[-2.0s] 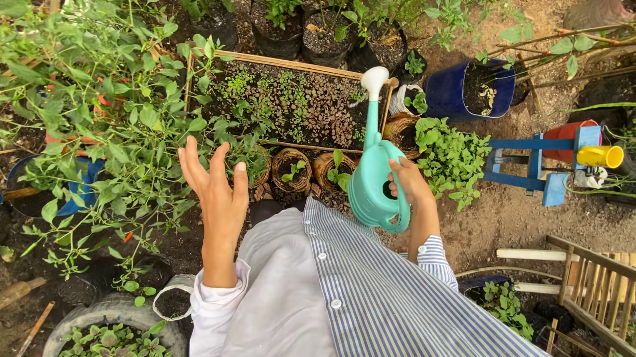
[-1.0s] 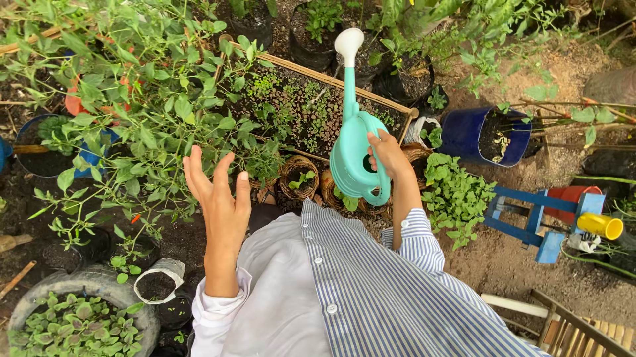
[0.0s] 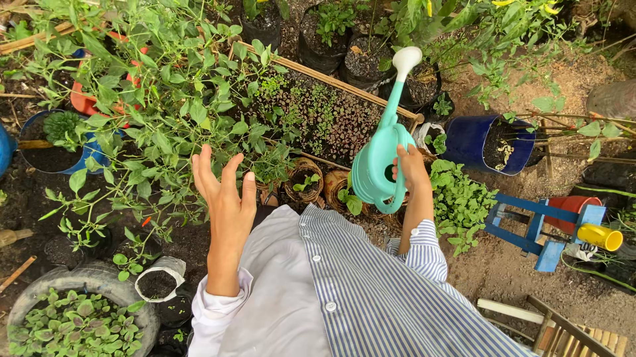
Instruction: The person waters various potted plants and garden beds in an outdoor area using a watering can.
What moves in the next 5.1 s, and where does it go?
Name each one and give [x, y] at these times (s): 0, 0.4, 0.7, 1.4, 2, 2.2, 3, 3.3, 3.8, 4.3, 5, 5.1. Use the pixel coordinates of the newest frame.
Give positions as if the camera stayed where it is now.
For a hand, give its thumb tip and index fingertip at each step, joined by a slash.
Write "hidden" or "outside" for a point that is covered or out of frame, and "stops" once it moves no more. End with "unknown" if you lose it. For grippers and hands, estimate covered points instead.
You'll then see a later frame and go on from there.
turquoise watering can with white spout head: [383, 167] [379, 178] [357, 167] [357, 172] [375, 200] [364, 190] [323, 182] [345, 196] [383, 214] [401, 211] [368, 164] [361, 162]
left hand: [251, 176]/[241, 157] [259, 179]/[250, 161] [245, 191]/[235, 172] [235, 193]/[226, 175] [256, 192]/[249, 173] [250, 197]/[241, 179] [220, 208]/[209, 191] [229, 195]/[221, 177] [269, 178]/[266, 159] [291, 182]/[287, 164] [254, 210]/[244, 192] [250, 212]/[239, 196]
right hand: [400, 146]/[402, 144] [390, 159]/[392, 157] [367, 148]/[366, 148] [373, 154]/[376, 152] [387, 181]/[396, 179] [373, 172]/[383, 168] [318, 167]/[328, 158] [346, 181]/[354, 175] [402, 200]/[399, 199] [425, 195]/[419, 198] [382, 144]/[380, 142] [375, 143]/[371, 142]

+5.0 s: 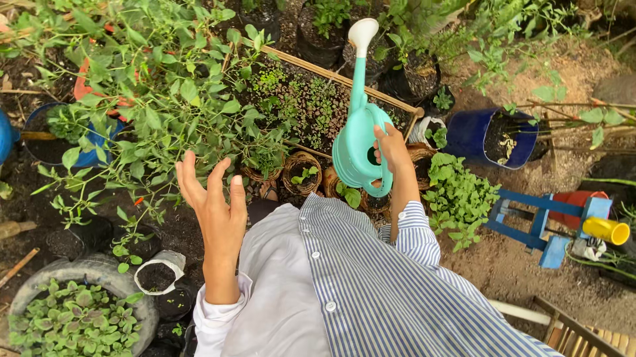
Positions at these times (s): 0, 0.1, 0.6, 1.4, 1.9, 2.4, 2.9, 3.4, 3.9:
turquoise watering can with white spout head: [362, 148] [355, 145] [369, 169] [390, 224] [363, 217] [361, 214] [372, 208] [380, 148] [470, 78]
left hand: [239, 179]/[229, 162] [235, 181]/[224, 165] [240, 175]/[232, 157] [306, 165]/[308, 148] [288, 173]/[288, 154] [259, 168]/[258, 149] [258, 156]/[259, 139] [339, 151]/[343, 157] [405, 109]/[400, 119]
right hand: [375, 126]/[374, 125] [368, 125]/[365, 125] [381, 150]/[390, 147] [406, 213]/[410, 212] [369, 208]/[368, 202] [373, 205]/[374, 200] [392, 200]/[392, 193] [413, 150]/[421, 124] [531, 50]/[561, 1]

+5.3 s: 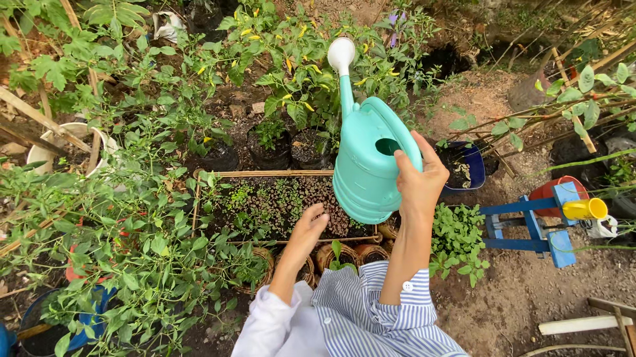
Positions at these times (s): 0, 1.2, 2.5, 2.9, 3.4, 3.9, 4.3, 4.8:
turquoise watering can with white spout head: [370, 159] [382, 150] [319, 159] [242, 203] [234, 255] [253, 240] [220, 217] [148, 239]
left hand: [327, 215]/[322, 203] [235, 254]/[236, 242] [247, 266]/[247, 252] [237, 254]/[238, 244] [205, 283]/[238, 260] [225, 270]/[252, 252] [199, 243]/[226, 226] [141, 278]/[176, 247]
right hand: [397, 151]/[413, 131] [411, 137]/[426, 116] [345, 150]/[352, 126] [272, 191]/[272, 161] [257, 256]/[243, 226] [282, 239]/[272, 206] [235, 223]/[227, 186] [153, 240]/[133, 200]

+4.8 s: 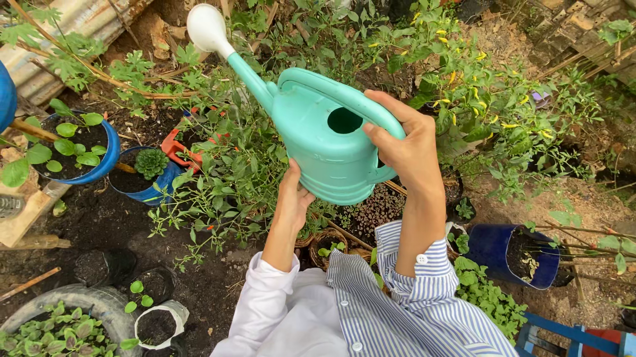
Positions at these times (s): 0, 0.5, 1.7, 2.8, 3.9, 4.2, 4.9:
turquoise watering can with white spout head: [326, 134] [347, 112] [347, 136] [366, 206] [597, 237] [619, 233] [539, 119]
left hand: [290, 161]/[307, 159] [307, 132]/[323, 137] [319, 170]/[329, 162] [342, 237]/[339, 220] [480, 212]/[474, 203] [408, 186]/[403, 175] [331, 181]/[325, 168]
right hand: [367, 129]/[369, 93] [381, 103]/[390, 72] [384, 122]/[382, 92] [416, 205]/[410, 177] outside outside [597, 98]/[609, 84]

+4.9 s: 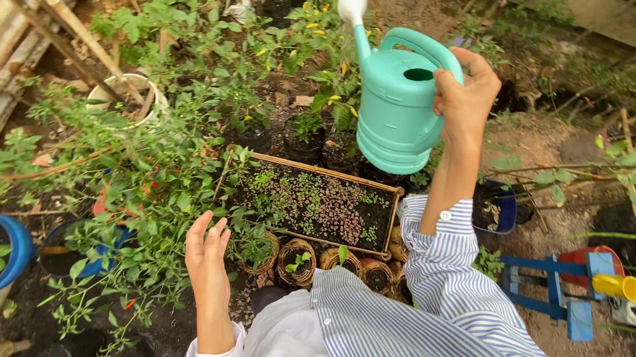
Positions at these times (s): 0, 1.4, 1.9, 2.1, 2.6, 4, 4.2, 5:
turquoise watering can with white spout head: [399, 102] [329, 231] [366, 277] [371, 285] [388, 298] [397, 275] [385, 272] [312, 265]
left hand: [213, 229]/[209, 215] [313, 234]/[321, 218] [363, 282]/[366, 283] [370, 289]/[371, 288] [389, 299]/[384, 301] [397, 275]/[392, 277] [381, 269]/[376, 274] [314, 263]/[310, 266]
right hand: [440, 69]/[448, 51] [363, 249]/[360, 229] [369, 323]/[367, 310] [403, 343]/[396, 328] outside outside outside [514, 321]/[507, 311]

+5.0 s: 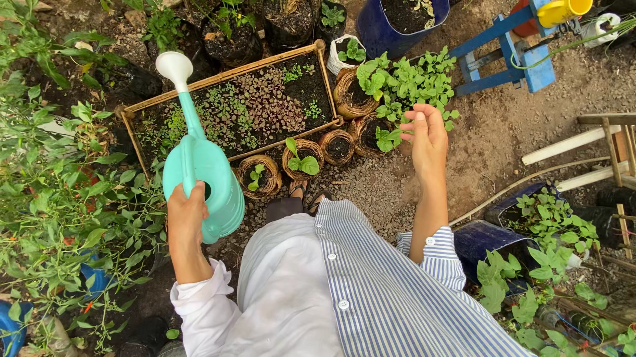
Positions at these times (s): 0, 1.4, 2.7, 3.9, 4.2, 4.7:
turquoise watering can with white spout head: [202, 183] [244, 170] [310, 153] [201, 205] [238, 190] [290, 158]
left hand: [200, 181]/[203, 185] [241, 168]/[243, 174] [311, 155]/[310, 158] [195, 203]/[199, 207] [235, 189]/[238, 192] [287, 158]/[288, 162]
right hand: [420, 113]/[414, 107] [446, 125]/[438, 120] [447, 156]/[437, 150] [411, 121]/[402, 119] [428, 131]/[417, 127] [458, 158]/[448, 152]

